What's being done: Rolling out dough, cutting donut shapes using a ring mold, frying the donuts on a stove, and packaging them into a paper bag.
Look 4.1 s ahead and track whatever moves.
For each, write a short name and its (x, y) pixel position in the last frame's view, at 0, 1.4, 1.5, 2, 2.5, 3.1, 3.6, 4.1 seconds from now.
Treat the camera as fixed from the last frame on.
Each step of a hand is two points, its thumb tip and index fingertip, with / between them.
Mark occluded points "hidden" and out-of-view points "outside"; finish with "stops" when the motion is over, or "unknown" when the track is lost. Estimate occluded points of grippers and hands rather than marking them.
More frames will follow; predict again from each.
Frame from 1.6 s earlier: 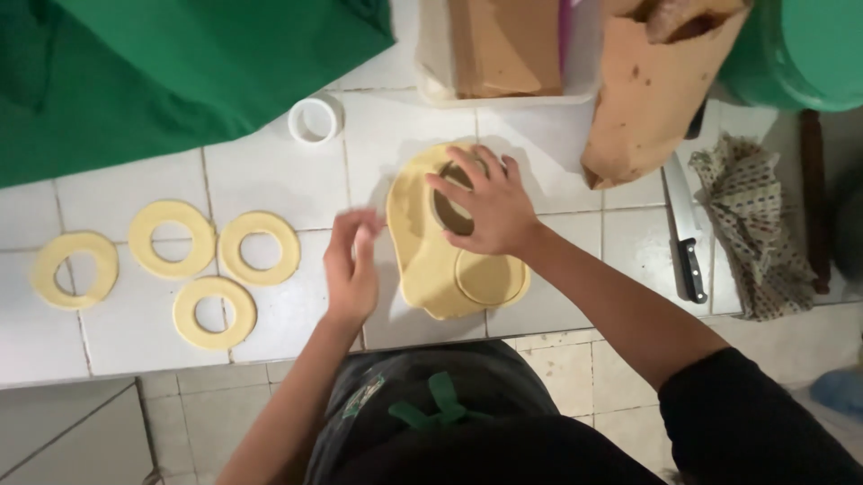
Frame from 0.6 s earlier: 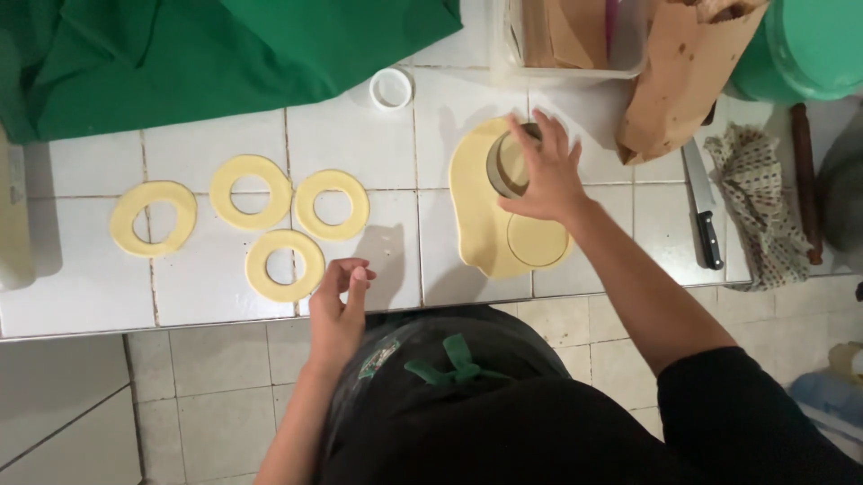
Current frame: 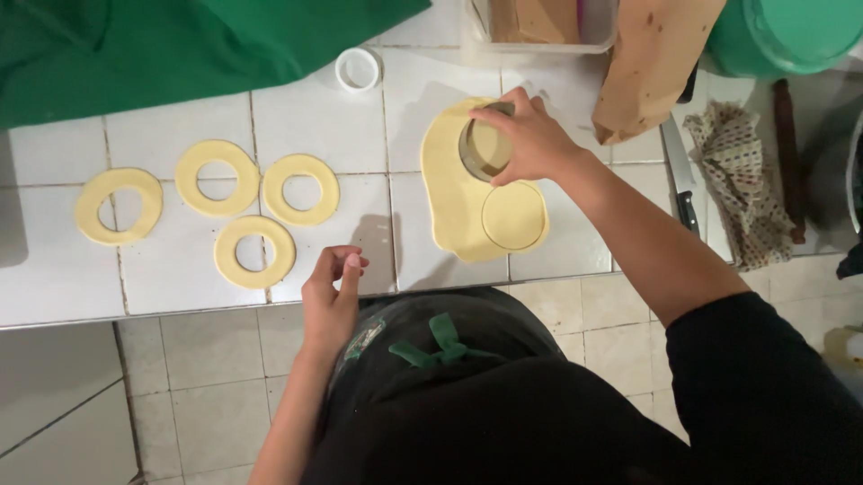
large metal ring cutter: (495, 141) (622, 208) stops
small white ring cutter: (357, 69) (497, 141) (497, 144) (504, 142) (511, 139) (502, 141) (506, 139) (499, 142)
left hand: (354, 256)/(356, 254) (502, 167)/(505, 119) (503, 168)/(506, 119) (509, 173)/(511, 114) (445, 208)/(426, 178) (417, 226)/(398, 204) (416, 225)/(400, 203) (393, 234)/(375, 211)
right hand: (500, 186)/(474, 113) (600, 232)/(674, 175) (601, 232)/(674, 173) (600, 232)/(670, 173) (502, 169)/(526, 120) (488, 164)/(511, 118) (518, 162)/(521, 109) (496, 149)/(481, 144)

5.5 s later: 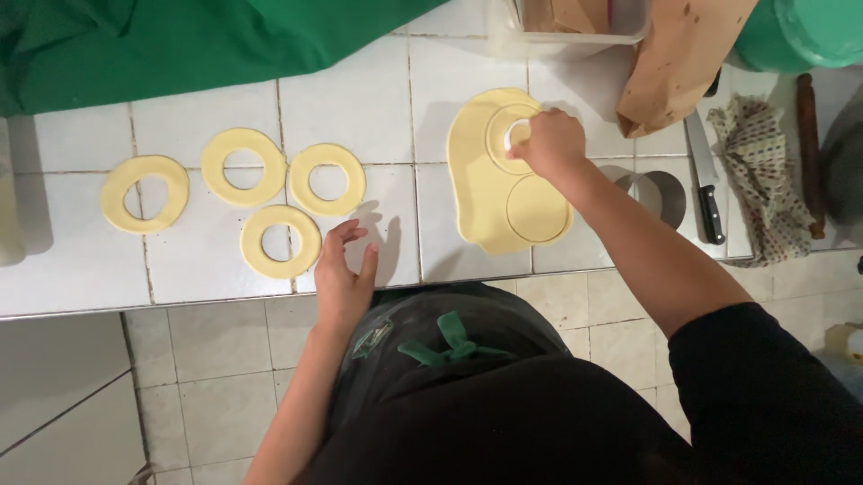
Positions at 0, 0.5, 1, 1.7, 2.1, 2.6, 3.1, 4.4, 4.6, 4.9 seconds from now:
small white ring cutter: (523, 139) (551, 150) (543, 211) (540, 210) (542, 210) (542, 210) (542, 210) (552, 206) stops
left hand: (373, 247)/(354, 224) (387, 242)/(368, 219) (419, 235)/(402, 211) (421, 235)/(404, 212) (426, 233)/(414, 221) (459, 234)/(453, 231) (468, 235)/(463, 230) (437, 242)/(432, 236) (429, 240)/(423, 234) (420, 245)/(415, 240)
right hand: (509, 155)/(533, 137) (557, 173)/(539, 131) (553, 233)/(534, 195) (551, 231)/(531, 195) (592, 226)/(595, 183) (587, 222)/(586, 219) (579, 212)/(584, 216) (544, 226)/(537, 193) (545, 221)/(524, 203) (535, 218)/(525, 203)

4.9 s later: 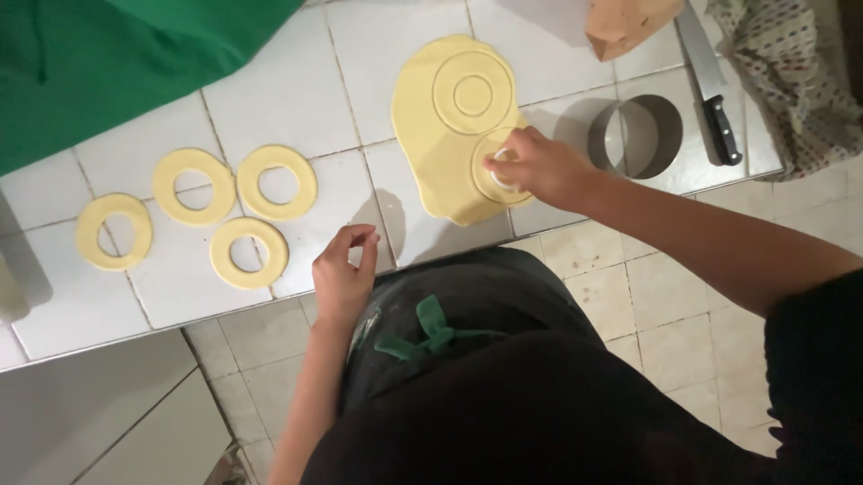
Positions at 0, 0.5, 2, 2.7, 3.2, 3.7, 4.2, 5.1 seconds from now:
small white ring cutter: (508, 167) (509, 166) (311, 77) (355, 20) stops
sheet of yellow dough: (446, 139) (446, 139) (446, 139) (444, 140) (483, 132) (542, 176) (665, 141) (401, 128)
raw dough ring: (506, 167) (506, 167) (506, 167) (506, 167) (506, 167) (506, 167) (514, 165) (545, 185)
left hand: (373, 236)/(367, 230) (346, 255)/(338, 243) (328, 91)/(316, 82) (402, 88)/(391, 89) (471, 101)/(459, 105) (565, 192)/(551, 174) (520, 213)/(506, 180) (385, 71)/(395, 78)
right hand: (499, 179)/(488, 164) (508, 181)/(487, 165) (513, 195)/(532, 158) (540, 143)/(547, 113) (557, 170)/(565, 138) (548, 183)/(550, 169) (680, 148)/(688, 126) (558, 219)/(592, 150)

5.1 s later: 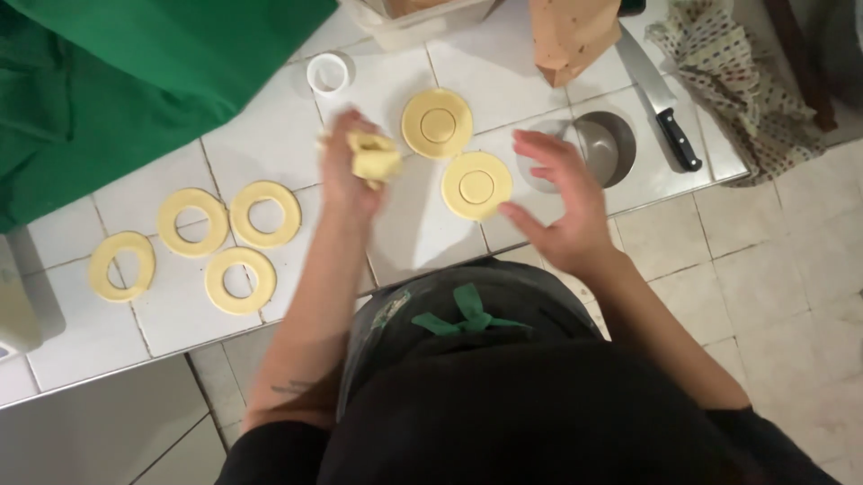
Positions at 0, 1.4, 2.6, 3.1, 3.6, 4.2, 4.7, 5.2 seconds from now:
sheet of yellow dough: (369, 156) (276, 105) stops
small dough center cutouts: (476, 186) (456, 180) (352, 96) (293, 94) hidden hidden hidden hidden
left hand: (347, 106)/(358, 112) (416, 196)/(426, 184) (262, 115)/(234, 87) (264, 121)/(269, 106) (386, 214)/(386, 200) (432, 245)/(420, 216) (427, 246)/(413, 218) (468, 182)/(464, 149)
right hand: (495, 217)/(509, 150) (466, 201)/(463, 184) (347, 103)/(356, 95) (300, 99)/(299, 96) (513, 186)/(504, 189) (495, 174)/(499, 146) (492, 165)/(502, 155) (490, 175)/(492, 168)

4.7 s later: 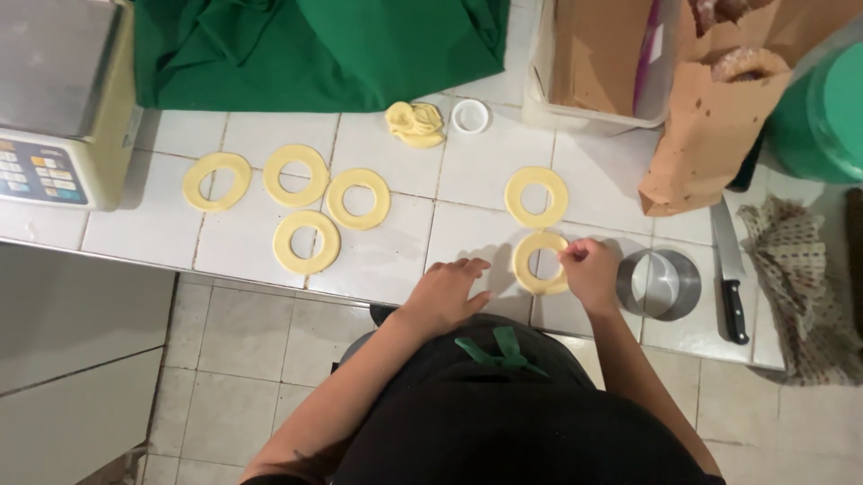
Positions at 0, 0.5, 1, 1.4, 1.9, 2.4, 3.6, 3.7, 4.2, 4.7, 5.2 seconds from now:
raw dough ring: (543, 263) (543, 267) (531, 279) (459, 233) (436, 257) (402, 307) hidden hidden hidden hidden hidden
left hand: (488, 295)/(485, 266) (538, 258)/(548, 230) (507, 282)/(509, 278) (437, 269)/(441, 259) (429, 336)/(420, 314) (353, 388)/(330, 397) outside outside outside outside outside
right hand: (558, 255)/(570, 250) (558, 262)/(563, 257) (558, 286)/(561, 278) (498, 261)/(493, 250) (465, 282)/(452, 243) (287, 398)/(229, 387) outside outside outside outside outside

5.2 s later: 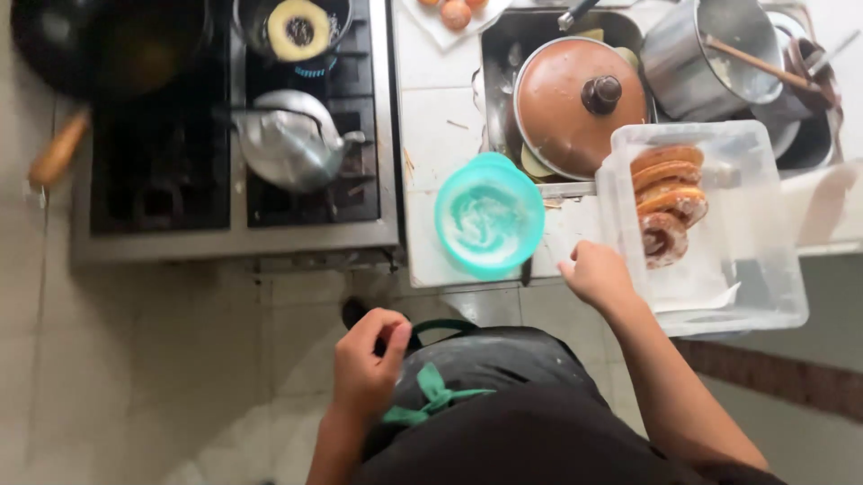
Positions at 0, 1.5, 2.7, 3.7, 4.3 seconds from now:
metal fork: (526, 271) (305, 7) outside hidden hidden
frying donut: (298, 30) (287, 24) (306, 11) (306, 11) hidden
left hand: (402, 325)/(400, 330) (220, 244)/(224, 250) (233, 227)/(227, 235) (551, 354)/(552, 350) outside
right hand: (556, 271)/(575, 265) outside (417, 14)/(427, 10) (562, 354)/(574, 353) outside

